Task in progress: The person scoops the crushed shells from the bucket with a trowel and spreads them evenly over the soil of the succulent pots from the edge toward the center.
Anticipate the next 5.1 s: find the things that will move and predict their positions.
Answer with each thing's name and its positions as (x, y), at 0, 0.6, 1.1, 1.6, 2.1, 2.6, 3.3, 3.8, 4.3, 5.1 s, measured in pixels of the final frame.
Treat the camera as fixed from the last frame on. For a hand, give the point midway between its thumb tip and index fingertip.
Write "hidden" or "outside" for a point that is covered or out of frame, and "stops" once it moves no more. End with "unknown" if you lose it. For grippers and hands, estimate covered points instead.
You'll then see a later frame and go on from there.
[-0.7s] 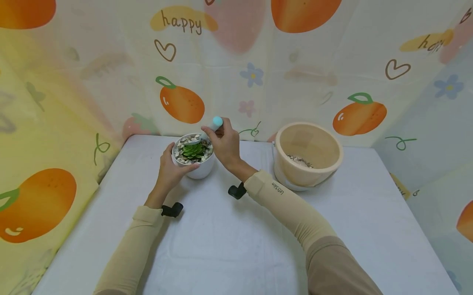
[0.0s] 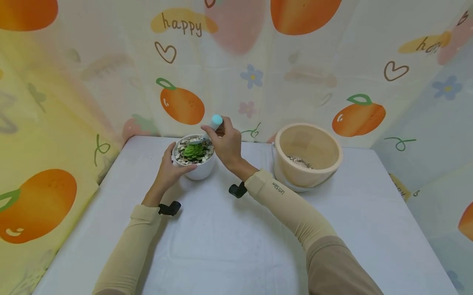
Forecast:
light blue trowel: (206, 133) (206, 133) (207, 131) (210, 130) (213, 131) (207, 134) (212, 132) (221, 131) (229, 132) (246, 138)
right hand: (204, 125) (203, 125) (203, 122) (208, 115) (216, 118) (207, 123) (216, 121) (226, 119) (235, 118) (253, 125)

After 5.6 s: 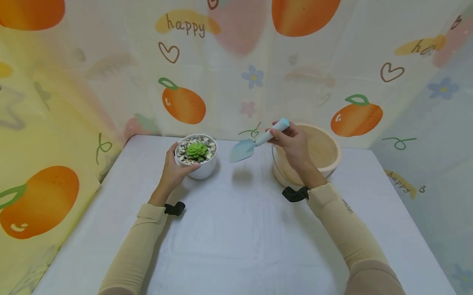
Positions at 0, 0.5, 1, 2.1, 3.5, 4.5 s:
light blue trowel: (259, 141) (274, 143) (292, 137) (318, 129) (302, 145) (307, 146)
right hand: (267, 128) (283, 130) (305, 124) (330, 116) (301, 135) (310, 135)

